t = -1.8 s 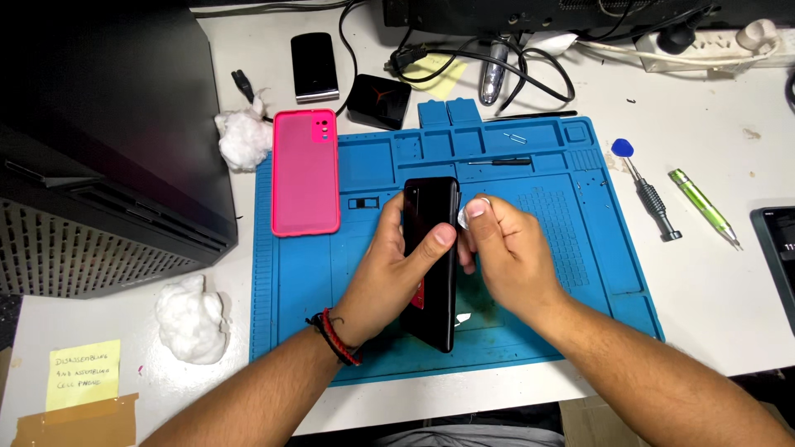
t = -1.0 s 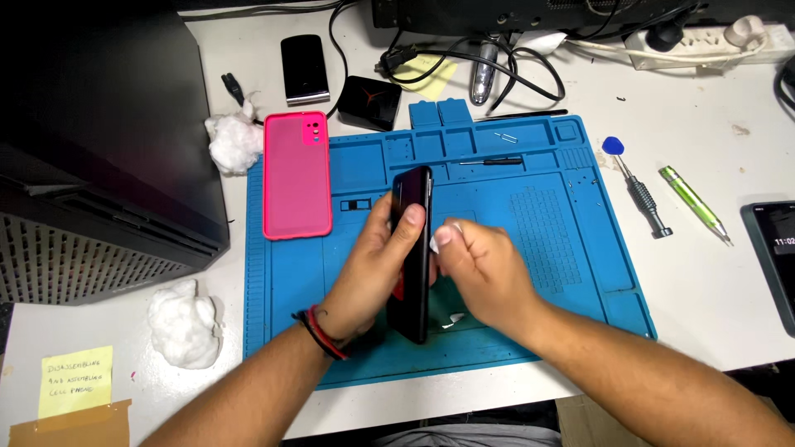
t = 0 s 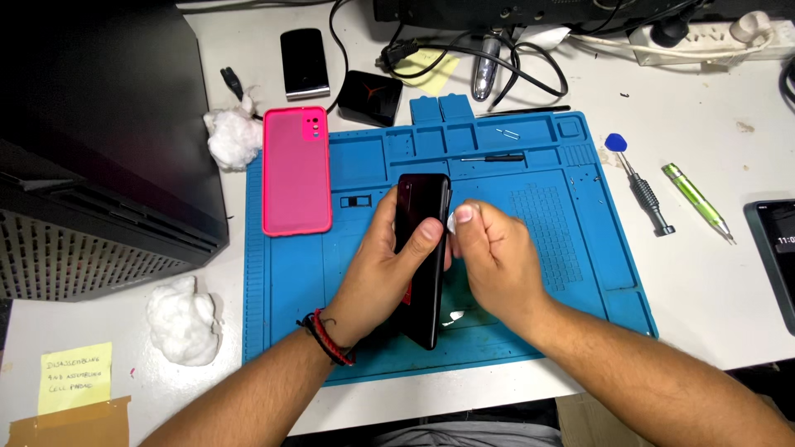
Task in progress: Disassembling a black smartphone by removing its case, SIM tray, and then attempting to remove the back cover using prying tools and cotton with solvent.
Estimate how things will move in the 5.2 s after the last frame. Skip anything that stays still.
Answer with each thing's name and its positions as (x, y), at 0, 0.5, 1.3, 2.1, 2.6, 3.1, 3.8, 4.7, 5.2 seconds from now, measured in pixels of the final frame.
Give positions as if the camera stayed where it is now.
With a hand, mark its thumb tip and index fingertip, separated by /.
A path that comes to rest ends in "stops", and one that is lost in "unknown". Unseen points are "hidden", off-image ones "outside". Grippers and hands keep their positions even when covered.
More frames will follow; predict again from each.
black smartphone with red sticker: (424, 261) (422, 259) (409, 248) (401, 217) (395, 217) (382, 206) (377, 207) (364, 203) (353, 201)
small silvery prying pick: (453, 221) (453, 220) (430, 245) (416, 248) (413, 258) (408, 257) (406, 267) (400, 271) (397, 274)
left hand: (426, 219)/(422, 184) (421, 217)/(420, 178) (391, 205)/(387, 180) (391, 152)/(383, 141) (411, 169)/(376, 144) (406, 171)/(351, 138) (399, 178)/(332, 145) (383, 170)/(317, 138) (345, 164)/(309, 136)
right hand: (462, 206)/(459, 256) (463, 200)/(455, 251) (435, 229)/(435, 277) (419, 231)/(419, 277) (415, 242)/(424, 293) (409, 238)/(415, 291) (410, 253)/(432, 300) (401, 264)/(431, 302) (401, 265)/(402, 300)

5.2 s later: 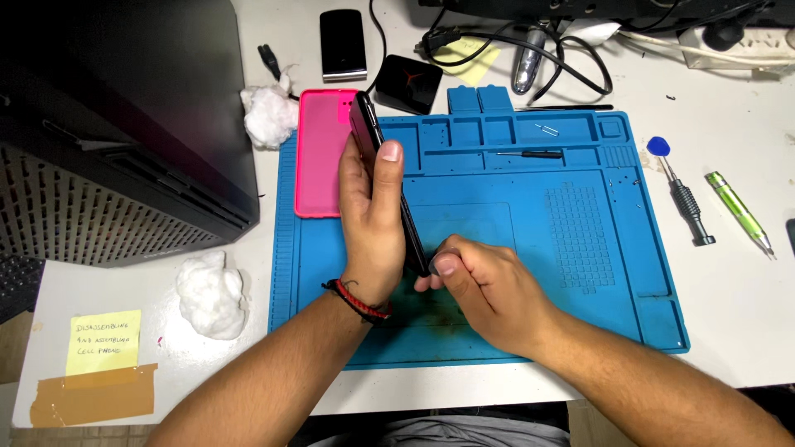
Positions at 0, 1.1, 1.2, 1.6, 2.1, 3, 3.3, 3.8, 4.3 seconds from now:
black smartphone with red sticker: (393, 186) (386, 188) (375, 189) (356, 187) (352, 198) (358, 196) (349, 197) (351, 198) (359, 195)
small silvery prying pick: (434, 263) hidden hidden hidden (425, 271) (417, 278) hidden hidden hidden
left hand: (393, 147)/(351, 117) (373, 151)/(388, 157) (352, 147)/(379, 148) (306, 161)/(390, 162) (295, 173)/(379, 175) (325, 169)/(365, 176) (322, 174)/(352, 176) (328, 179)/(351, 175) (336, 171)/(361, 167)
right hand: (441, 255)/(436, 290) (461, 240)/(449, 270) (457, 247)/(442, 257) (438, 268)/(434, 267) (431, 278)/(436, 277) (420, 279)/(427, 287) (419, 280)/(426, 285) (422, 276)/(429, 284) (420, 269)/(431, 284)

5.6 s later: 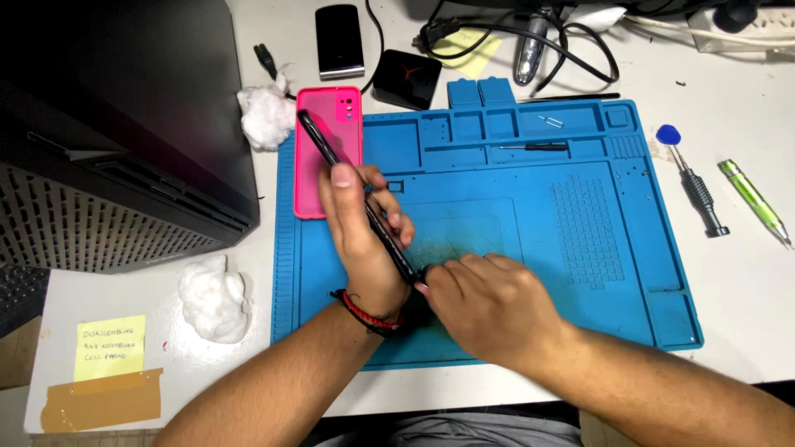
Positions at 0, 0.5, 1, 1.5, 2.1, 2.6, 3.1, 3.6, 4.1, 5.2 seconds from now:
black smartphone with red sticker: (360, 199) (360, 191) (367, 192) (368, 190) (356, 194) (396, 170) (474, 167) (491, 245) (470, 228) (472, 234)
small silvery prying pick: hidden hidden (432, 261) (424, 265) (430, 266) (500, 206) (538, 197) (591, 183) hidden (549, 192)
left hand: (336, 172)/(358, 162) (315, 164)/(383, 172) (300, 151)/(384, 166) (309, 146)/(385, 166) (308, 172)/(378, 176) (384, 152)/(419, 133) (467, 214)/(488, 206) (486, 227)/(517, 281) (495, 220)/(489, 194) (514, 231)/(488, 194)
right hand: (427, 276)/(447, 296) (452, 248)/(461, 256) (436, 262)/(444, 269) (434, 260)/(440, 269) (432, 273)/(445, 273) (482, 210)/(481, 214) (577, 141)/(575, 144) (587, 174)/(591, 174) (563, 166)/(531, 195) (569, 161)/(529, 215)

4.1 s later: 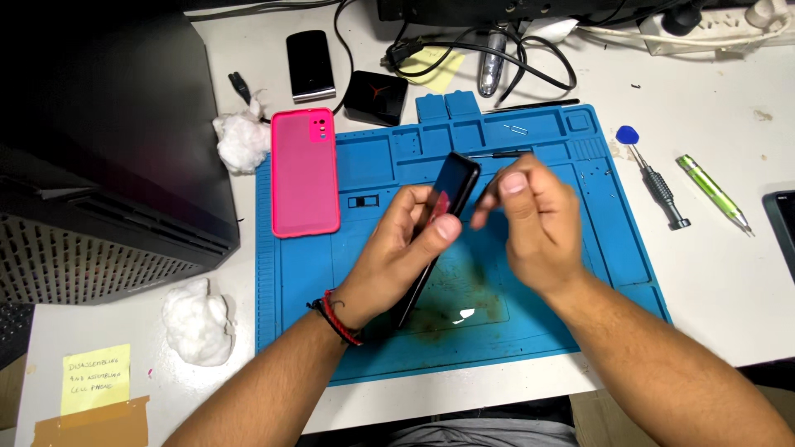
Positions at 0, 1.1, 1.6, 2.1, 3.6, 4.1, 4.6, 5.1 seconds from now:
black smartphone with red sticker: (435, 236) (436, 242) (431, 238) (422, 235) (398, 224) (403, 228) (401, 231) (408, 232)
small silvery prying pick: hidden (502, 198) (502, 201) (499, 202) (473, 223) (472, 219) (470, 215) (469, 211)
left hand: (455, 228)/(452, 202) (472, 237)/(450, 203) (472, 243)/(445, 188) (465, 248)/(419, 171) (464, 250)/(404, 158) (470, 245)/(405, 165) (469, 236)/(397, 172) (443, 208)/(410, 191)
right hand: (512, 173)/(490, 202) (516, 169)/(487, 221) (517, 173)/(491, 226) (516, 182)/(499, 225) (477, 205)/(451, 231) (477, 198)/(481, 241) (474, 195)/(473, 230) (481, 198)/(465, 238)

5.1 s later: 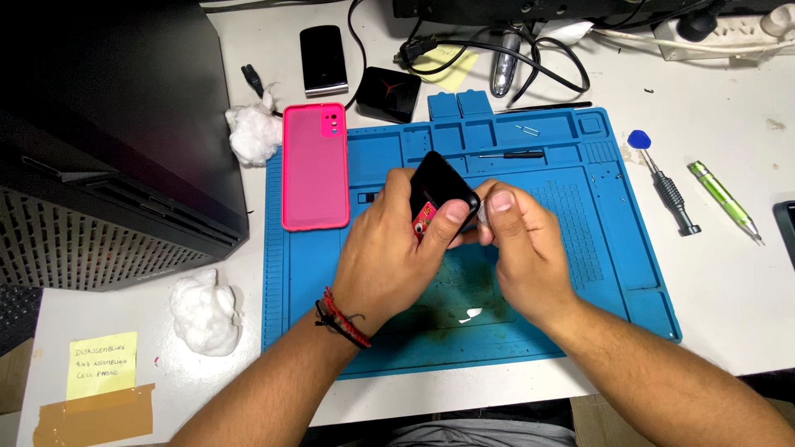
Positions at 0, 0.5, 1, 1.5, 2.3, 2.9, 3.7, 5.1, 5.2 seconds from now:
black smartphone with red sticker: (420, 228) (429, 254) (434, 249) (435, 276) (436, 250) (428, 248) (408, 243) (392, 211) (391, 211)
small silvery prying pick: (483, 209) (494, 216) (495, 220) (497, 224) (500, 225) (469, 233) (418, 276) (427, 256) (425, 257)
left hand: (457, 205)/(423, 187) (454, 205)/(457, 223) (459, 208)/(450, 222) (450, 196)/(468, 252) (467, 214)/(446, 197) (448, 197)/(438, 199) (411, 167)/(422, 188) (422, 179)/(373, 160) (421, 179)/(373, 159)
right hand: (497, 196)/(478, 236) (494, 212)/(482, 253) (491, 220)/(477, 254) (496, 216)/(482, 269) (497, 213)/(484, 261) (464, 223)/(457, 263) (408, 268)/(429, 306) (431, 253)/(434, 297) (427, 253)/(432, 294)

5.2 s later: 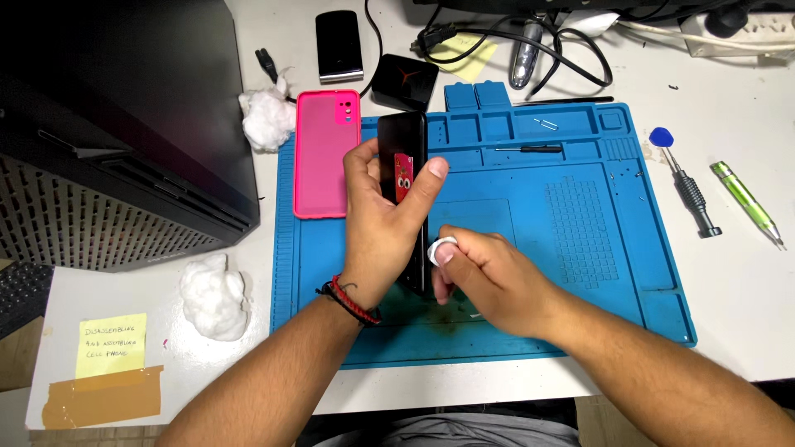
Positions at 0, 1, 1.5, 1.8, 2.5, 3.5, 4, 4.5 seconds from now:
black smartphone with red sticker: (406, 201) (446, 234) (445, 229) (440, 223) (449, 227) (448, 228) (452, 232) (437, 227)
small silvery prying pick: (440, 248) (491, 190) (487, 189) (496, 189) (495, 178) (502, 190) (505, 187) hidden
left hand: (439, 169)/(389, 148) (455, 183)/(446, 171) (472, 186)/(441, 168) (477, 196)/(421, 158) (487, 218)/(457, 166) (493, 223)/(425, 161) (495, 224)/(434, 163) (475, 208)/(422, 163)
right hand: (442, 245)/(445, 286) (488, 184)/(478, 226) (478, 190)/(473, 234) (489, 189)/(484, 239) (497, 181)/(497, 217) (514, 178)/(510, 217) (519, 173)/(505, 212) (519, 172)/(493, 163)

